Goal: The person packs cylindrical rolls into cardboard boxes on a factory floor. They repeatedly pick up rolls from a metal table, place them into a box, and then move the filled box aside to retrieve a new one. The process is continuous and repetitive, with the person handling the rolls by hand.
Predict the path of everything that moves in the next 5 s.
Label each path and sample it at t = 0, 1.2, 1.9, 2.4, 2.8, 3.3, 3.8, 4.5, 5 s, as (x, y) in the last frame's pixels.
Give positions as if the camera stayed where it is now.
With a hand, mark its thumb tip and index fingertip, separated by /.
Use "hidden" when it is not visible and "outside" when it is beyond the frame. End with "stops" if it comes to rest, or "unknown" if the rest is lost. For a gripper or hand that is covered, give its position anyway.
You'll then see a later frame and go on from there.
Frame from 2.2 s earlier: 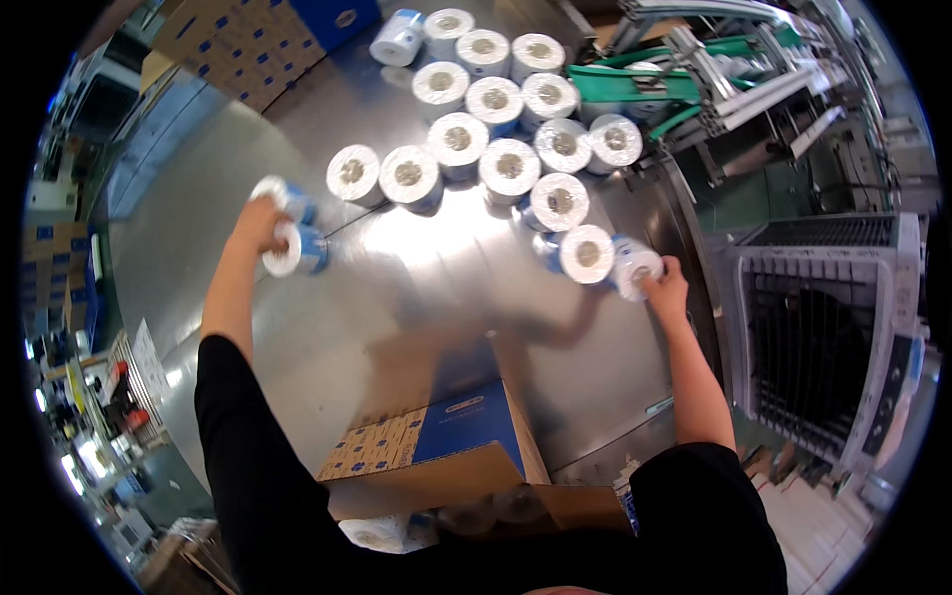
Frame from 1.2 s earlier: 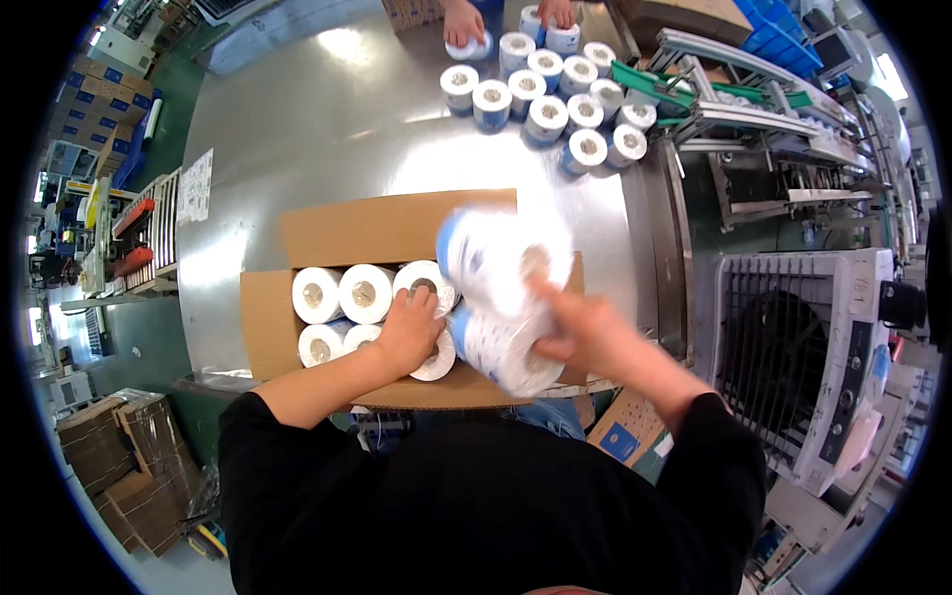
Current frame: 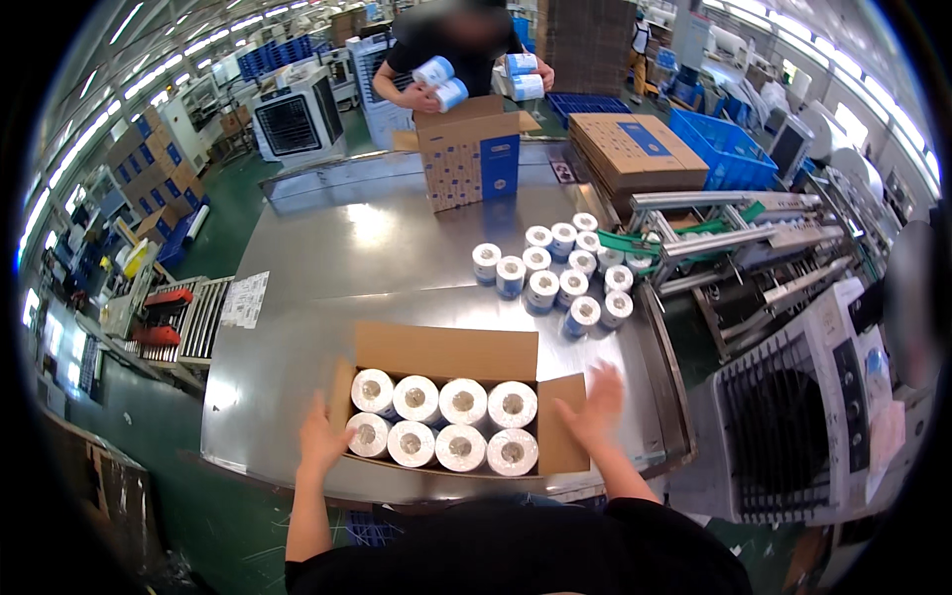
cardboard box with blue print: (446, 409) (377, 392) (252, 267) stops
cardboard box with blue print: hidden outside outside outside outside hidden outside (538, 511) (558, 444)
left hand: (356, 439)/(326, 406) (408, 414)/(381, 384) (373, 382)/(365, 355) outside outside outside (247, 543)/(229, 532) (347, 406)/(330, 395) (474, 478)/(446, 474)
right hand: (552, 408)/(571, 384) (447, 405)/(444, 402) (511, 450)/(510, 454) (502, 488)/(503, 481) (510, 498)/(511, 491) (452, 453)/(438, 425) (574, 380)/(582, 369) (612, 445)/(607, 452) (565, 413)/(560, 416)

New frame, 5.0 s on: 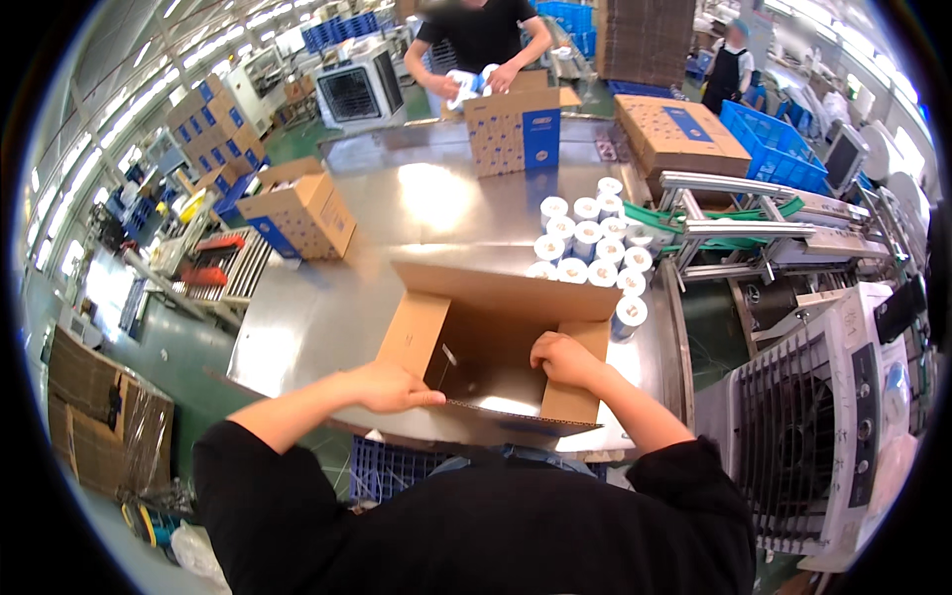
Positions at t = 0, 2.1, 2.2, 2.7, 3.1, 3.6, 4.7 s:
cardboard box with blue print: (498, 350) (525, 371) (517, 376) (511, 386) (509, 399) stops
pair of wrapped paper rolls: hidden hidden hidden (572, 283) (569, 301) (566, 263) (446, 354)
pair of wrapped paper rolls: hidden hidden hidden (627, 303) (627, 303) (651, 303) (479, 361)
pair of wrapped paper rolls: hidden hidden hidden hidden hidden (608, 284) (579, 265)
left hand: (438, 393)/(419, 391) (405, 359)/(394, 348) (422, 369)/(416, 359) (534, 307)/(513, 315) (559, 319)/(568, 306) (539, 267)/(541, 255) (503, 292)/(505, 277)
right hand: (547, 357)/(543, 360) (643, 369)/(660, 359) (606, 382)/(622, 379) (600, 413)/(605, 401) (639, 335)/(645, 315) (652, 317)/(664, 295) (576, 277)/(579, 269)

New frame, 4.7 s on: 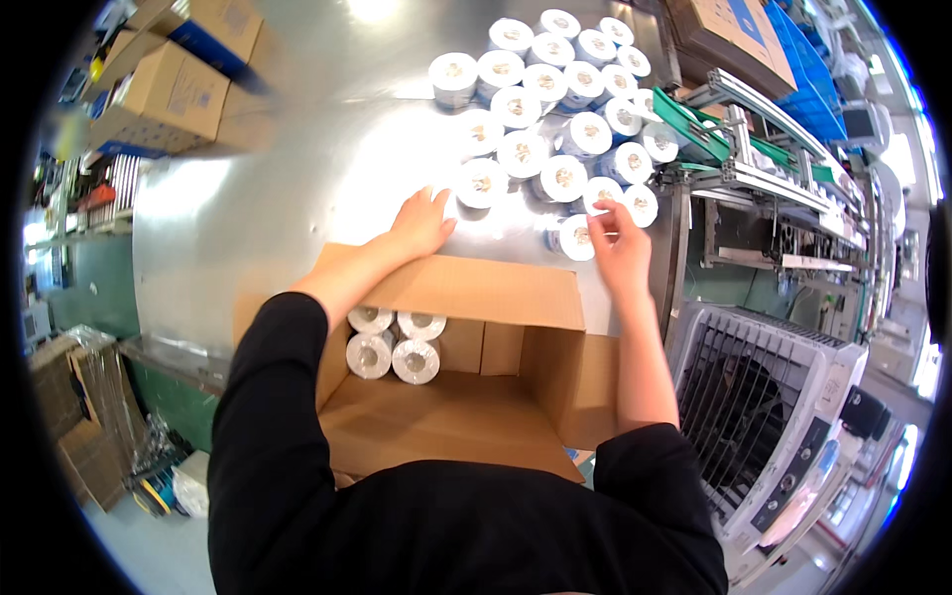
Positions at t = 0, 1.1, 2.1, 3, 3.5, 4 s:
pair of wrapped paper rolls: (479, 159) (459, 339) (446, 353) stops
pair of wrapped paper rolls: (591, 217) (510, 393) (502, 359) stops
pair of wrapped paper rolls: hidden (542, 169) (537, 176) (341, 342) (325, 339) (325, 339)
pair of wrapped paper rolls: hidden (634, 203) (621, 194) (441, 403) (378, 347) (378, 347)
left hand: (455, 217)/(459, 189) (449, 326)/(463, 313) (552, 187)/(536, 173) (347, 358)/(350, 348) (439, 191)/(433, 170) (529, 150)/(526, 128)
right hand: (581, 237)/(587, 218) (525, 430)/(520, 389) (603, 186)/(631, 208) (465, 433)/(450, 388) (432, 309)/(429, 297) (607, 191)/(637, 196)

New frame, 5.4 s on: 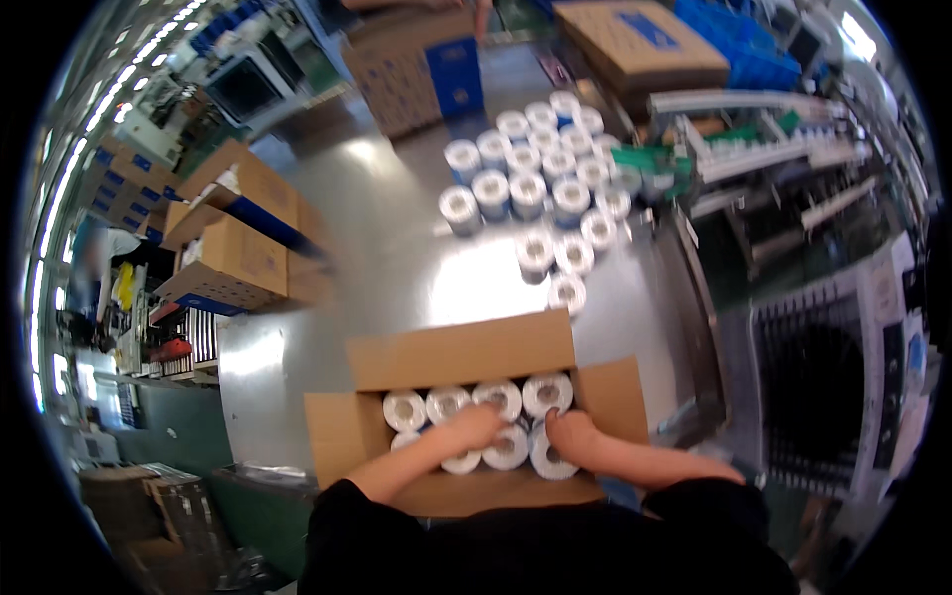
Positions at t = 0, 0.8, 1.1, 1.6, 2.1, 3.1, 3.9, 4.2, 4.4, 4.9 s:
cardboard box with blue print: (476, 416) (476, 416) (476, 416) (476, 416) (476, 416) (476, 416) (476, 416) (476, 416) (476, 416) (463, 398)
pair of wrapped paper rolls: (501, 424) (485, 434) (485, 434) (485, 434) (485, 434) (485, 434) (485, 434) hidden hidden hidden
pair of wrapped paper rolls: (550, 272) (545, 273) (539, 281) (522, 238) (388, 443) hidden (378, 442) stops
pair of wrapped paper rolls: (586, 242) (583, 243) (591, 258) (616, 346) (475, 411) hidden (427, 439) stops
pair of wrapped paper rolls: hidden hidden hidden hidden hidden (533, 201) (464, 359) (478, 430) (486, 430) (487, 419)
pair of wrapped paper rolls: hidden hidden hidden hidden hidden (611, 222) (640, 333) (576, 338) (555, 433) (545, 410)
left hand: (505, 445)/(507, 428) (554, 292)/(550, 263) (546, 295)/(543, 276) (477, 248)/(469, 238) (402, 465)/(402, 448) (533, 220)/(541, 205) (449, 332)/(467, 325) (488, 440)/(491, 427) (495, 437)/(498, 425) (350, 437)/(315, 425)
right hand: (559, 439)/(555, 407) (575, 261)/(600, 241) (581, 274)/(599, 255) (609, 356)/(634, 328) (529, 457)/(510, 400) (618, 242)/(608, 203) (631, 346)/(647, 322) (605, 385)/(614, 321) (565, 458)/(559, 413) (622, 386)/(641, 369)

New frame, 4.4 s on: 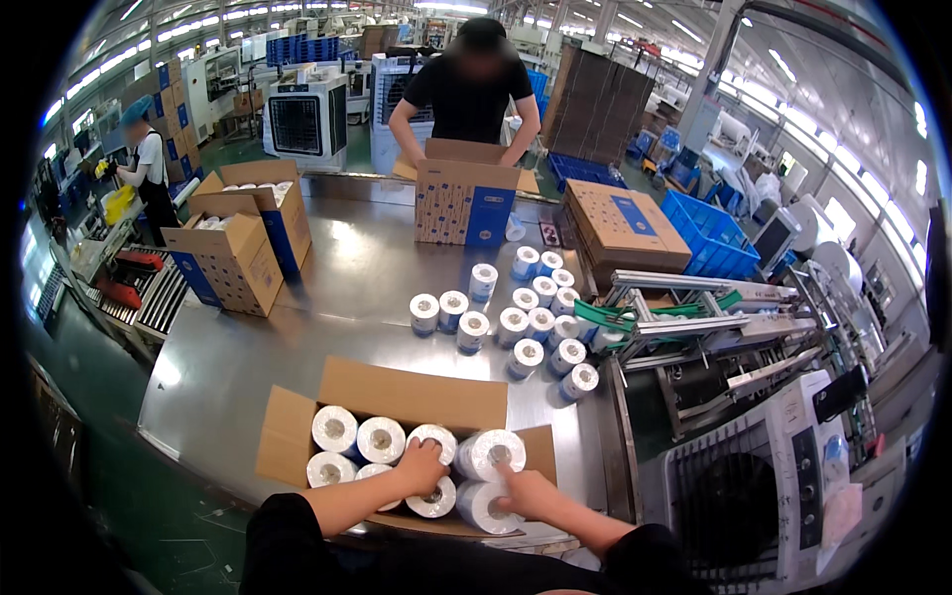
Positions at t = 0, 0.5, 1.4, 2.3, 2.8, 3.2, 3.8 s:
cardboard box with blue print: (409, 454) (416, 445) (402, 435) (208, 320) (199, 302) stops
left hand: (435, 483)/(439, 475) (318, 430)/(292, 406) (424, 384)/(416, 364) (284, 347)/(262, 314) (422, 539)/(414, 525) (430, 587)/(416, 577) outside
right hand: (498, 502)/(498, 465) (552, 455)/(568, 448) (476, 477)/(494, 459) (451, 524)/(454, 523) unknown

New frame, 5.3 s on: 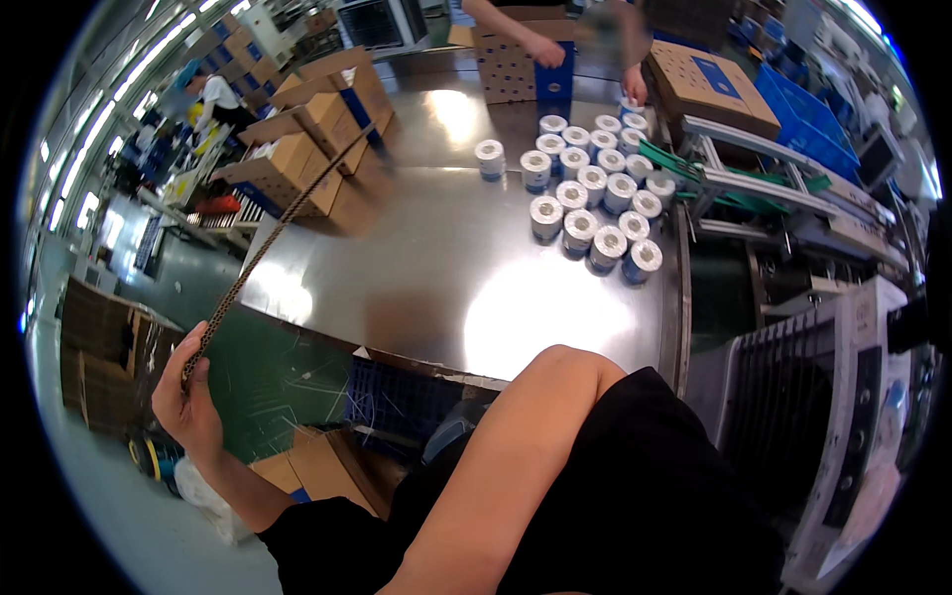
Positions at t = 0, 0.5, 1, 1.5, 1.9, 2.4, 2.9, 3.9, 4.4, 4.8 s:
cardboard box with blue print: (275, 245) (433, 276) (490, 274) (508, 264) (467, 233) (479, 202) (518, 178) (427, 264) (550, 241) (520, 237)
left hand: (198, 359)/(193, 338) (235, 251)/(235, 231) (380, 246)/(375, 227) (374, 269)/(358, 263) (401, 284)/(375, 277) (419, 298)/(392, 295) (454, 176)/(452, 160) (304, 262)/(319, 266) (431, 302)/(431, 296) (415, 267)/(411, 259)
right hand: (383, 563)/(350, 556) (503, 299)/(517, 220) (573, 315)/(588, 274) (595, 332)/(584, 331) (513, 296)/(515, 299) (548, 238)/(540, 238) (569, 277)/(614, 229) (527, 289)/(526, 306) (455, 257)/(458, 249) (417, 301)/(413, 293)

